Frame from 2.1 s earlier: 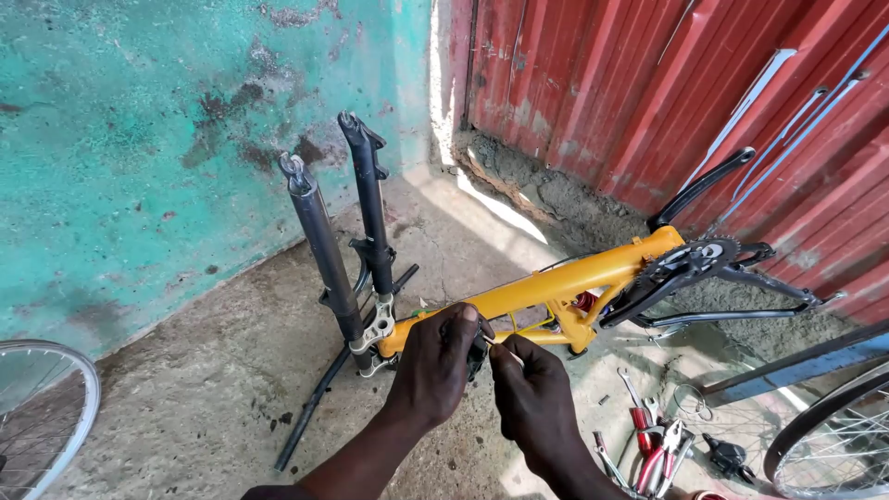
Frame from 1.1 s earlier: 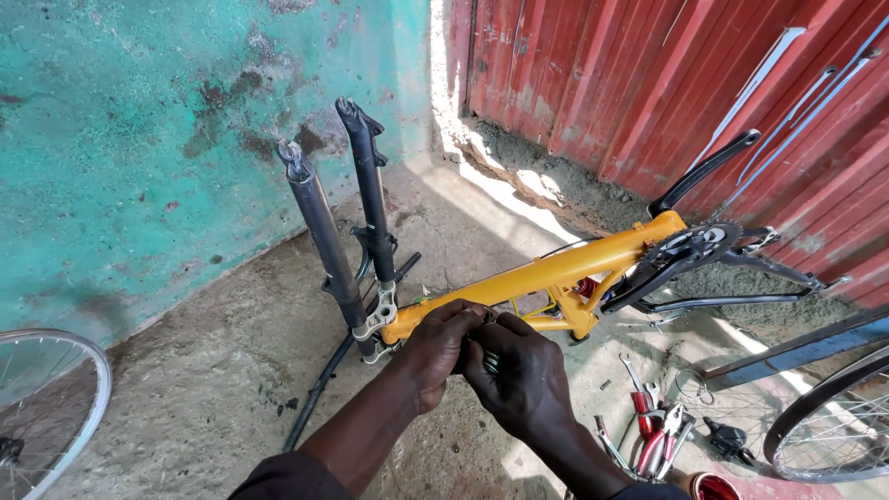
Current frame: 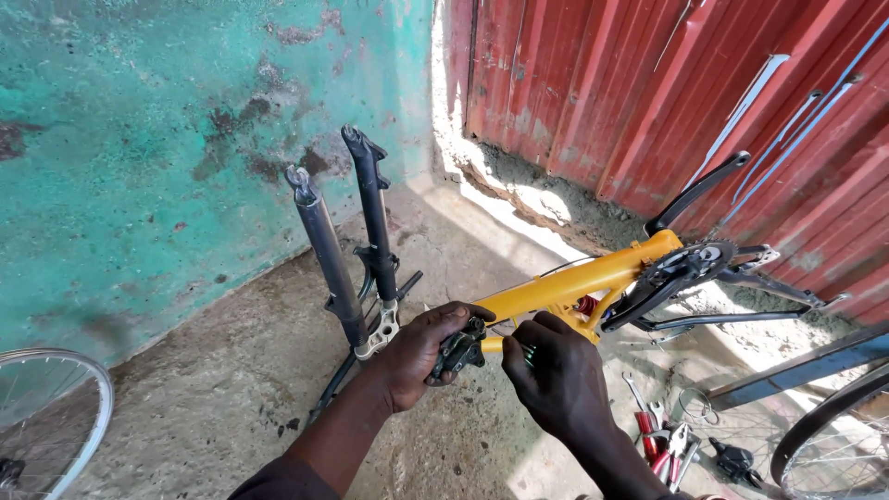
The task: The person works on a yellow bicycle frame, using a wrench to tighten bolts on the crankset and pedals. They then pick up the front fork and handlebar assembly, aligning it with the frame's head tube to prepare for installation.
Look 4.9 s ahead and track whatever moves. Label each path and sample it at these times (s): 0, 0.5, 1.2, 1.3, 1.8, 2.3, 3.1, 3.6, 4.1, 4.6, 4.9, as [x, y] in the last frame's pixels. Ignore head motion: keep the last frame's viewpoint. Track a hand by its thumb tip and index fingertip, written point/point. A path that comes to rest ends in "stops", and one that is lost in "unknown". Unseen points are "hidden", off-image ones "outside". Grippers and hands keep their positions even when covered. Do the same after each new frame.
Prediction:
folding hex key multi-tool: [528, 356] [520, 360] [515, 357] [516, 356] [516, 356] [515, 356] [499, 356] [501, 358] [471, 352] [451, 375] [441, 385]
black disc brake caliper: [460, 351] [467, 359] [477, 368] [477, 368] [474, 369] [478, 370] [470, 362] [470, 370] [458, 363] [452, 385] [445, 395]
left hand: [468, 312]/[489, 315] [475, 314]/[502, 317] [485, 326]/[504, 329] [484, 326]/[503, 328] [491, 329]/[504, 328] [488, 334]/[500, 333] [467, 329]/[472, 335] [473, 331]/[466, 334] [439, 314]/[421, 315] [330, 295]/[344, 284] [341, 287]/[341, 278]
right hand: [507, 342]/[518, 360] [502, 344]/[512, 359] [498, 345]/[516, 374] [499, 345]/[520, 373] [497, 347]/[506, 356] [495, 346]/[509, 357] [458, 364]/[492, 352] [478, 353]/[488, 364] [438, 361]/[452, 358] [431, 377]/[445, 381] [421, 390]/[438, 391]

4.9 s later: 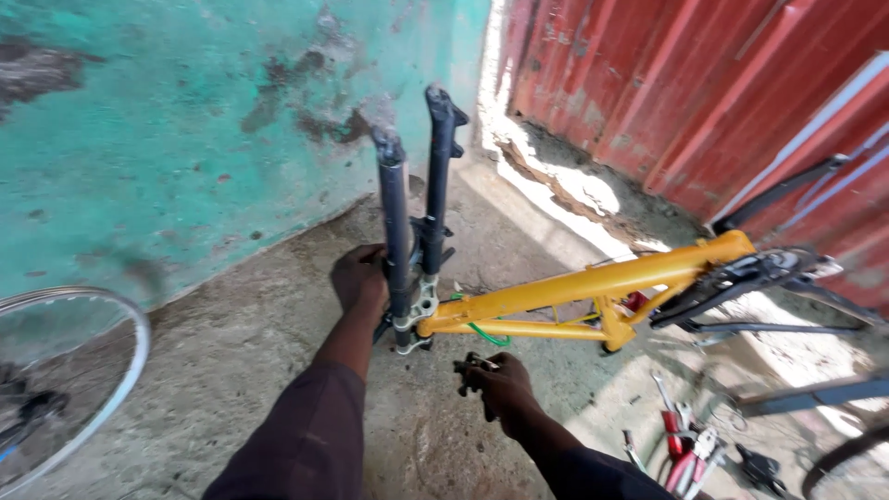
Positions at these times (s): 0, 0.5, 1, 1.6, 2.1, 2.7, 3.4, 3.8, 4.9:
black disc brake caliper: [468, 374] [463, 381] [475, 418] [510, 452] stops
left hand: [386, 256]/[387, 246] [378, 248]/[382, 248] [351, 219]/[382, 228] [411, 212]/[370, 202] [519, 302]/[514, 274] [538, 303]/[531, 274] [535, 304]/[519, 285] [540, 305]/[523, 284] [539, 300]/[526, 277]
right hand: [465, 368]/[480, 370] [462, 378]/[475, 374] [465, 409]/[489, 414] [487, 387]/[492, 382] [559, 340]/[561, 328] [560, 392]/[577, 370] [550, 389]/[569, 367] [537, 393]/[555, 366] [550, 364]/[564, 329]

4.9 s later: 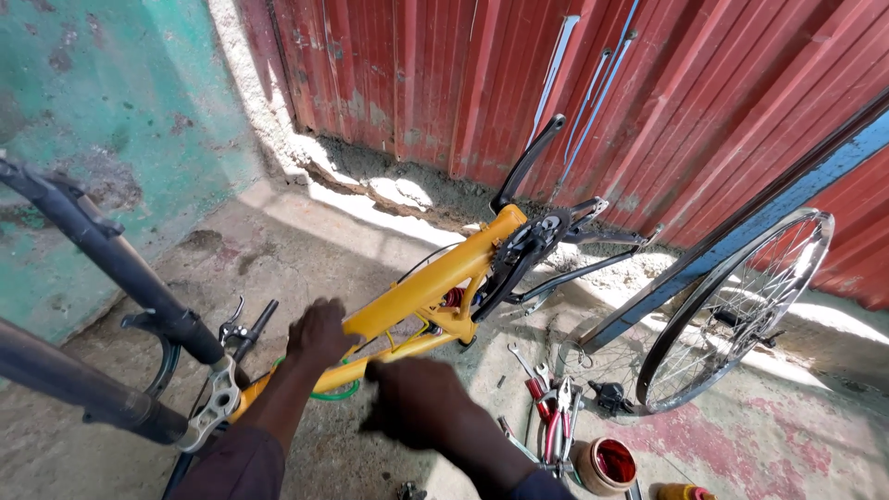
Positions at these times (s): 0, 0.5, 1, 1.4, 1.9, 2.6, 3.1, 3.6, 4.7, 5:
folding hex key multi-tool: hidden hidden [390, 371] [338, 364] [356, 369] [368, 371] stops
left hand: [363, 337]/[343, 317] [416, 271]/[436, 298] [375, 315]/[395, 329] [320, 315]/[339, 326] [341, 315]/[353, 333] [358, 316]/[365, 328] [363, 317]/[369, 337] [367, 320]/[375, 339] [360, 318]/[359, 331] [362, 317]/[363, 331]
right hand: [360, 434]/[372, 378] [406, 288]/[422, 290] [507, 286]/[512, 310] [559, 231]/[500, 240] [541, 262]/[523, 277] [521, 278]/[526, 257] [513, 273]/[521, 244] [532, 261]/[532, 226] [491, 261]/[479, 267] [490, 268]/[474, 275]

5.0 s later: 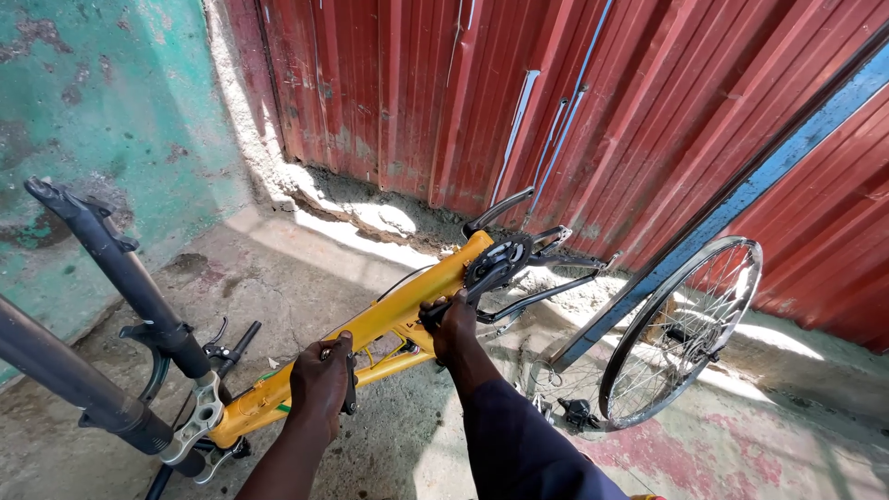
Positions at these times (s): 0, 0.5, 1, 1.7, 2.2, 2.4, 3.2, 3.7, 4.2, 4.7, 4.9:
left hand: [347, 331]/[347, 345] [358, 346]/[341, 330] [363, 355]/[345, 330] stops
right hand: [464, 290]/[450, 297] [469, 315]/[480, 313] [469, 320]/[476, 315] [477, 320]/[485, 312] [480, 321]/[492, 309] [463, 350]/[446, 353] [523, 304]/[535, 292] [477, 344]/[465, 353] [507, 304]/[498, 306] [492, 303]/[520, 287] [491, 308]/[505, 305]

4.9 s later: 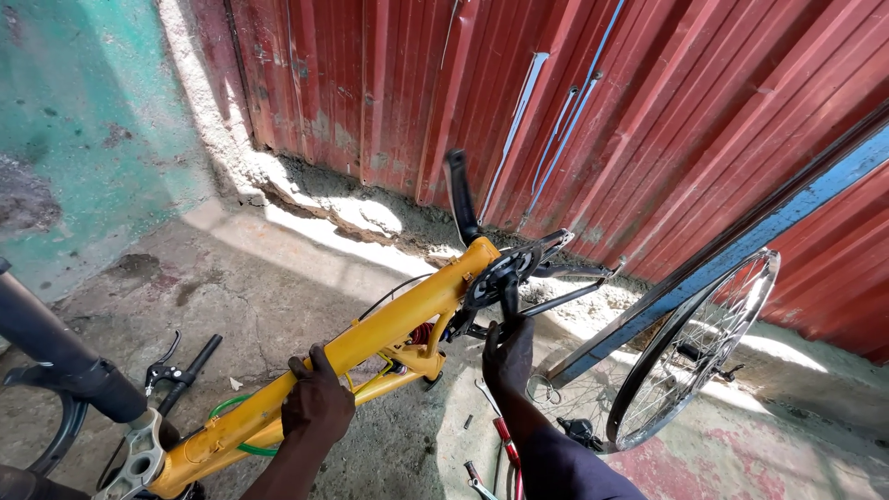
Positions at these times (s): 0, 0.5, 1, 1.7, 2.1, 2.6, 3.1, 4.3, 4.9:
left hand: [343, 387]/[315, 349] [344, 388]/[314, 349] [345, 387]/[317, 349] [348, 387]/[314, 345] [345, 387]/[313, 347] [347, 387]/[312, 346] [348, 388]/[314, 346] [345, 392]/[328, 354] [303, 319]/[344, 342]
right hand: [495, 325]/[510, 322] [520, 326]/[536, 301] [510, 335]/[512, 323] [478, 319]/[491, 324] [516, 320]/[483, 356] [506, 319]/[523, 318] [495, 319]/[504, 321] [512, 294]/[509, 307] [548, 309]/[512, 313]

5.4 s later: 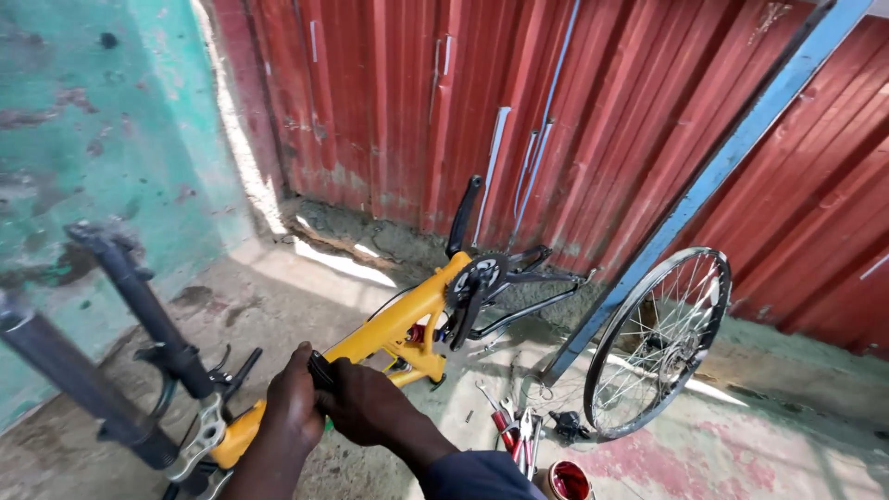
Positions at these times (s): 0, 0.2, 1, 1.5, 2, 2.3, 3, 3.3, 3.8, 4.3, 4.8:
folding hex key multi-tool: [321, 371] [342, 367] [334, 370] [336, 370] [324, 387] [321, 399] [401, 432] [422, 493] hidden hidden hidden
left hand: [307, 344]/[315, 364] [338, 341]/[351, 359] [311, 371]/[325, 361] [317, 383]/[323, 366] [316, 357]/[339, 382] [310, 382]/[325, 386] [183, 350]/[165, 342] [218, 369]/[215, 359] [362, 382]/[339, 344] [365, 363]/[348, 354] [364, 364]/[345, 350]
right hand: [319, 396]/[330, 388] [338, 387]/[347, 376] [324, 377]/[348, 381] [330, 379]/[352, 380] [318, 391]/[340, 391] [306, 418]/[332, 377] [401, 455]/[422, 448] [391, 475]/[426, 473] [415, 410]/[426, 408] [455, 341]/[449, 345] [451, 333]/[447, 341]

